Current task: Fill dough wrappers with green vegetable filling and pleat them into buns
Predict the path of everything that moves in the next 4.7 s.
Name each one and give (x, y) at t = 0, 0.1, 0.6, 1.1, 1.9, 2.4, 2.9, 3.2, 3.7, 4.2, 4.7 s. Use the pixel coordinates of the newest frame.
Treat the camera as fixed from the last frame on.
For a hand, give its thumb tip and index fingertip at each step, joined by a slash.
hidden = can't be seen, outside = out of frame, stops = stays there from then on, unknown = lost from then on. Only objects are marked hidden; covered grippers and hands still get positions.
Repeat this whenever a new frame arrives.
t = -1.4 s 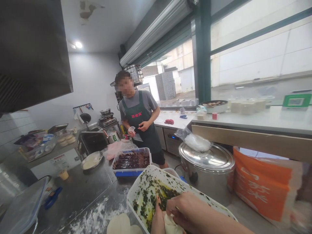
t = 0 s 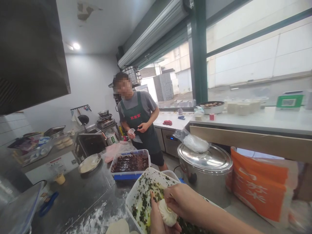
pleated white bun: (167, 214) (168, 212) (159, 200) (157, 209) outside outside outside outside outside stops
round dough wrapper: hidden hidden outside outside outside outside outside outside outside outside (150, 214)
flat metal filling spatula: hidden hidden outside outside outside outside outside outside outside (217, 223) (189, 214)
left hand: (153, 193)/(173, 205) (154, 192)/(174, 202) (147, 183)/(163, 190) (144, 188)/(162, 198) (123, 233)/outside outside outside outside unknown
right hand: (174, 202)/(172, 206) (174, 200)/(172, 203) (163, 189)/(162, 191) (162, 196)/(161, 198) outside/(140, 233) outside outside outside outside outside (199, 226)/(200, 232)

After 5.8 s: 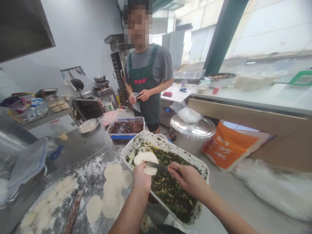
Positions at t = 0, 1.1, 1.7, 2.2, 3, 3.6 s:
round dough wrapper: (146, 162) (133, 162) (130, 167) (151, 170) (141, 166) (140, 167)
flat metal filling spatula: (161, 167) (167, 169) (164, 180) (162, 163) (157, 169) (177, 188)
left hand: (148, 161)/(145, 154) (132, 160)/(132, 154) (126, 162)/(129, 157) (143, 160)/(149, 157) (134, 158)/(139, 153) (133, 160)/(137, 155)
right hand: (170, 169)/(171, 174) (176, 167)/(172, 169) (166, 179)/(163, 182) (173, 165)/(164, 163) (179, 173)/(163, 169) (183, 185)/(180, 189)

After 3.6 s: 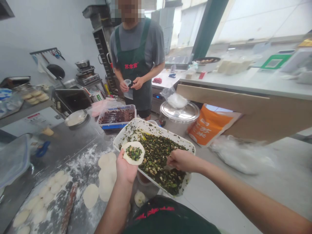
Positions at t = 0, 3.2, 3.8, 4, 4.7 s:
round dough wrapper: (133, 153) (144, 158) (140, 155) (139, 154) (147, 154)
flat metal filling spatula: (169, 167) (183, 162) (181, 168) (177, 168) (153, 153)
left hand: (126, 147)/(130, 142) (139, 149)/(142, 145) (135, 149)/(137, 143) (134, 148)/(136, 143) (140, 145)/(143, 141)
right hand: (174, 164)/(172, 168) (197, 163)/(189, 161) (187, 167)/(183, 170) (182, 165)/(177, 168) (170, 161)/(158, 155)

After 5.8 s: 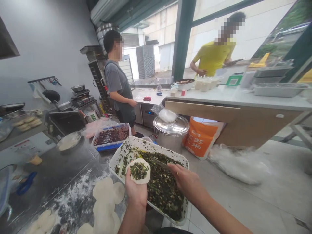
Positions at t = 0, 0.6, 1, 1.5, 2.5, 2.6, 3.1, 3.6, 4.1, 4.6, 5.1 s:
round dough wrapper: (138, 171) (145, 173) hidden hidden (156, 182) (156, 182) (157, 185) (155, 173) (153, 178) (150, 176) (144, 175)
flat metal filling spatula: (162, 164) (169, 171) (174, 174) (176, 172) (191, 167) stops
left hand: (131, 167)/(133, 161) (142, 167)/(145, 163) unknown
right hand: (174, 173)/(167, 166) (187, 178)/(177, 176) (197, 177)/(187, 173) (186, 175)/(184, 175) (156, 170)/(156, 170) (156, 171)/(156, 172) (155, 173)/(156, 173) (155, 159)/(156, 161) (154, 170)/(156, 168) (155, 167)/(156, 164) (159, 213)/(159, 218)

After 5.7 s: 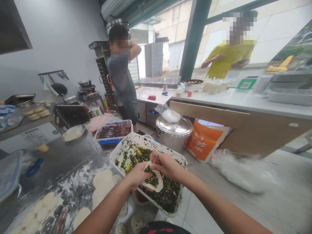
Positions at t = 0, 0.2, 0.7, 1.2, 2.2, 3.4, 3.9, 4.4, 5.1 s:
round dough wrapper: (153, 177) (151, 175) (151, 169) (150, 170) (150, 167) (151, 164) (155, 168) (151, 168) (147, 165)
left hand: (155, 177)/(158, 169) (152, 171)/(151, 161) (154, 168)/(151, 157) (148, 172)/(152, 159) (154, 164)/(155, 160) (157, 161)/(153, 156) (154, 163)/(153, 158) (154, 166)/(155, 159) (146, 161)/(147, 155)
right hand: (153, 167)/(150, 163) (153, 163)/(154, 163) (154, 159)/(155, 162) (150, 162)/(152, 162) (153, 162)/(150, 158) (158, 160)/(156, 161) (159, 166)/(157, 162) (157, 164)/(152, 161) (150, 158)/(151, 161)

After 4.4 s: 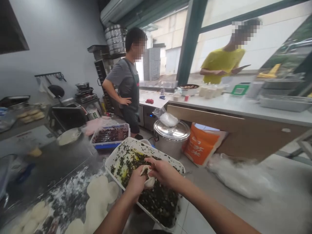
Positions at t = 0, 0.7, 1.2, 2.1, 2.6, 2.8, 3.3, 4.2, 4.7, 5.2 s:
round dough wrapper: (148, 177) (144, 173) (144, 176) (141, 171) (139, 175) (139, 175) (139, 177) stops
left hand: (150, 174)/(152, 167) (143, 169)/(143, 162) (145, 172)/(148, 166) (133, 159)/(142, 161) (130, 160)/(143, 166) (130, 161)/(142, 166) (131, 161)/(142, 169) (130, 163)/(142, 171) stops
right hand: (154, 173)/(148, 168) (147, 166)/(148, 168) (146, 168)/(146, 170) (144, 164)/(146, 166) (143, 171)/(140, 169) (143, 171)/(143, 171) (143, 173)/(142, 172) (144, 174)/(145, 176) (144, 173)/(144, 174) (143, 172)/(143, 174)

